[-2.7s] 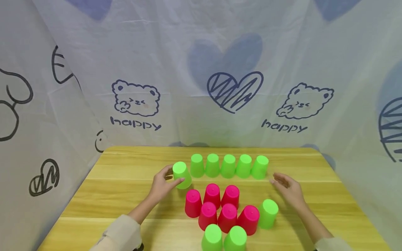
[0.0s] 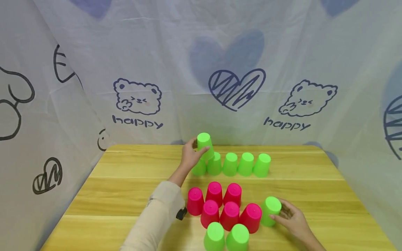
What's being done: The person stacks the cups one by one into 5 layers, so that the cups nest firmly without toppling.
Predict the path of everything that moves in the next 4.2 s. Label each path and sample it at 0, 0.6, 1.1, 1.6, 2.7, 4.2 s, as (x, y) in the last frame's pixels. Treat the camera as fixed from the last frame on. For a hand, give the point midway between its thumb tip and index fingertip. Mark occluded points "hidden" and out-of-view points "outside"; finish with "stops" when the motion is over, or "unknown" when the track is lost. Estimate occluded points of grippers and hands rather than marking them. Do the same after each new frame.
green plastic cup: (271, 211) (272, 203) (269, 197) (266, 191) (258, 164) (261, 150)
left hand: (203, 141) (204, 142) (204, 143) (204, 144) (196, 152) (180, 186)
right hand: (268, 203) (270, 195) (267, 191) (264, 184) (256, 159) (260, 145)

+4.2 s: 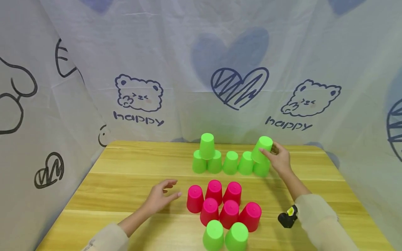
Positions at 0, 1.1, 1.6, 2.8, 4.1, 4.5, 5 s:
left hand: (180, 184) (192, 214) (198, 217) (204, 223) (212, 227) stops
right hand: (261, 144) (259, 142) (261, 142) (265, 164) (253, 205) (249, 215) (244, 224)

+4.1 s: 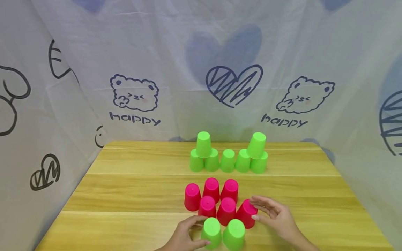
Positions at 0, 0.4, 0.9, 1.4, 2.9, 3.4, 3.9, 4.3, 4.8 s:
green plastic cup: (211, 233) (211, 233) (211, 232) (211, 233) (209, 230) (209, 225) (207, 213) (207, 200) (209, 186)
green plastic cup: (234, 234) (234, 234) (234, 234) (234, 234) (234, 231) (235, 224) (236, 214) (238, 202) (239, 189)
left hand: (210, 224) (211, 225) (212, 225) (212, 225) (209, 223) (209, 217) (204, 207) (205, 194) (206, 181)
right hand: (249, 202) (245, 211) (241, 221) (236, 224) (232, 223) (233, 217) (234, 206) (237, 195) (238, 182)

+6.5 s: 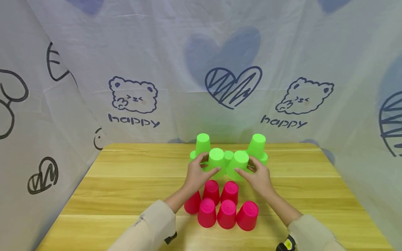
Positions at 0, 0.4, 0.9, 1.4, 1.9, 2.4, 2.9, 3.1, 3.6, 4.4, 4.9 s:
green plastic cup: (216, 162) (216, 160) (217, 155) (219, 153) (221, 149) (220, 148) stops
green plastic cup: (238, 165) (238, 161) (239, 156) (238, 152) (238, 150) (238, 148) stops
left hand: (214, 159) (214, 156) (215, 152) (217, 149) (218, 147) (219, 147) (218, 148) (216, 150) (215, 152) stops
right hand: (236, 161) (236, 157) (238, 152) (236, 150) (235, 147) (237, 146) (236, 145) (236, 144) (237, 143) (240, 144) (239, 150)

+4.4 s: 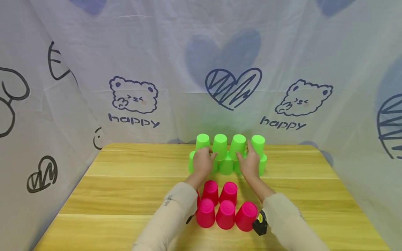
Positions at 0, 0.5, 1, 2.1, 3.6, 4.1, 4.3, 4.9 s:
pink plastic cup: (199, 199) (199, 199) (199, 199) (199, 199) (190, 200) (189, 197) (188, 194) (187, 186)
pink plastic cup: (229, 192) (229, 192) (229, 192) (229, 192) (228, 191) (230, 189) (230, 186) (233, 180)
left hand: (213, 152) (212, 154) (204, 161) (195, 184) (192, 195) (190, 191) (188, 188) (187, 181)
right hand: (239, 145) (238, 151) (231, 166) (227, 183) (226, 189) (228, 182) (229, 179) (231, 173)

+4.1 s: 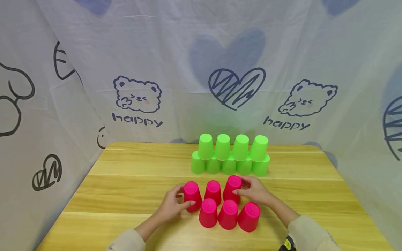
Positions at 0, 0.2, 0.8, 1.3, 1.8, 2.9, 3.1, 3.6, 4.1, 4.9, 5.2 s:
pink plastic cup: (192, 196) (191, 193) (190, 186) (191, 180) (196, 173) (204, 155) (204, 151) (205, 142) (207, 134) (213, 128) (214, 127)
pink plastic cup: (232, 189) (233, 186) (236, 180) (237, 179) (235, 175) (238, 159) (238, 155) (238, 146) (238, 137) (237, 128) (236, 127)
left hand: (192, 190) (191, 187) (190, 181) (191, 175) (196, 170) (203, 153) (204, 149) (205, 141) (207, 133) (212, 126) (212, 125)
right hand: (230, 183) (232, 179) (234, 173) (234, 172) (233, 169) (236, 154) (236, 151) (237, 142) (237, 133) (235, 124) (234, 123)

